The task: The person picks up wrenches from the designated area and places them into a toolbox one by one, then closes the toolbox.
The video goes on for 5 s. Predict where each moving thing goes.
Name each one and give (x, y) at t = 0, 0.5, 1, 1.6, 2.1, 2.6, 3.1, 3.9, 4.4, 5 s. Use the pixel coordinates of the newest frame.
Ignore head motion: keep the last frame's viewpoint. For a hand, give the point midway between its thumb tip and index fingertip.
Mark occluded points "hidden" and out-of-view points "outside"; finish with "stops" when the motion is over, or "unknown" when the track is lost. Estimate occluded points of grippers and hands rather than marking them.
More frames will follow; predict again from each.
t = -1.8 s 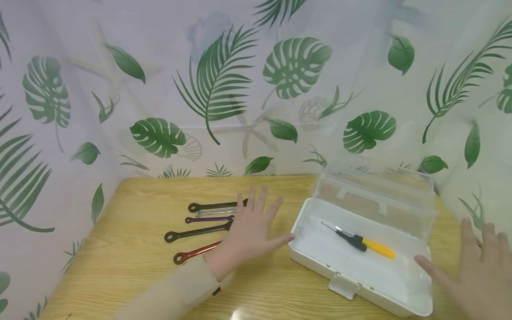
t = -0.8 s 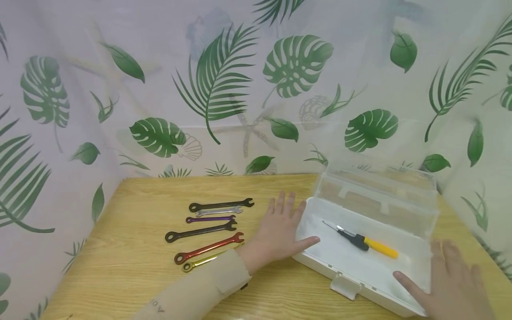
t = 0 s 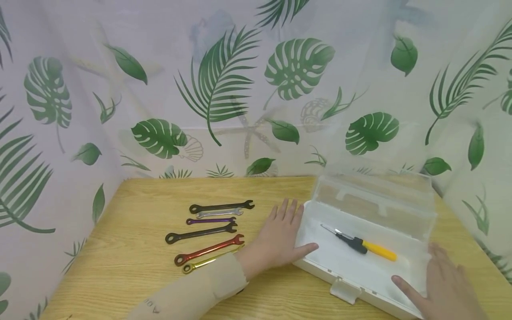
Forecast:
white toolbox with clear lid: (365, 240) (355, 238) (344, 235) (333, 232) (325, 229) (321, 228) stops
left hand: (314, 218) (306, 222) (299, 229) (290, 234) (285, 235) unknown
right hand: (407, 259) (397, 259) (387, 242) (376, 236) (368, 229) (365, 228) (368, 233) stops

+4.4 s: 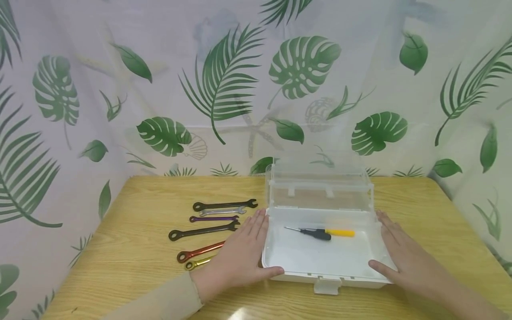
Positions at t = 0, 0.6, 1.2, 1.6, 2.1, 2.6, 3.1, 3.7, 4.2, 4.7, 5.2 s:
left hand: (283, 235) (267, 218) (251, 195) (242, 192) (234, 194) (231, 197) (231, 200) stops

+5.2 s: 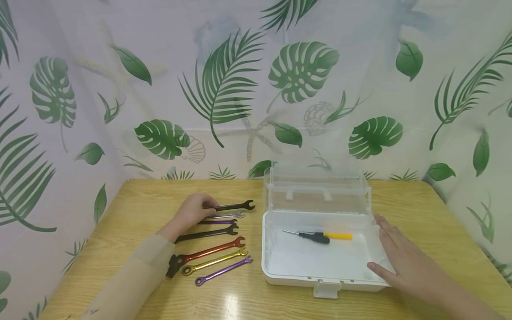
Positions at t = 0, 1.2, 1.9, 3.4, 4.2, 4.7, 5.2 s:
black combination wrench: (222, 207) (233, 198) (256, 201) (318, 215) (317, 223) stops
left hand: (228, 205) (235, 197) (258, 199) (310, 209) (311, 216) (309, 215) (303, 207)

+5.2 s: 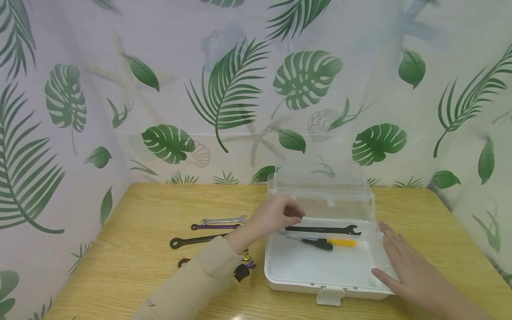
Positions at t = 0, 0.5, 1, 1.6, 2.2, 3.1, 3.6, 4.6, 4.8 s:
left hand: (306, 213) (291, 200) (272, 196) (247, 201) (237, 206) (236, 214) stops

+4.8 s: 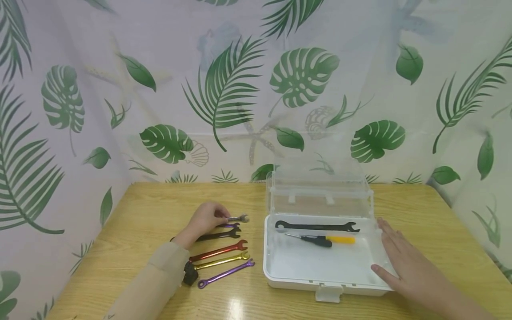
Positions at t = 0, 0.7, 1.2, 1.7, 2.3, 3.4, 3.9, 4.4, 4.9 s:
small silver wrench: (227, 219) (224, 210) (229, 204) (245, 205) (276, 211) (312, 215) stops
left hand: (238, 214) (236, 207) (240, 201) (254, 202) (280, 208) (310, 209) (312, 212) stops

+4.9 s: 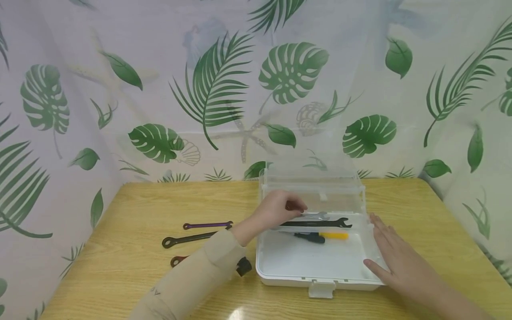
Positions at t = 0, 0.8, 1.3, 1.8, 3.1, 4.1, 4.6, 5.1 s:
left hand: (307, 207) (301, 205) (293, 203) (278, 201) (236, 207) (222, 217) stops

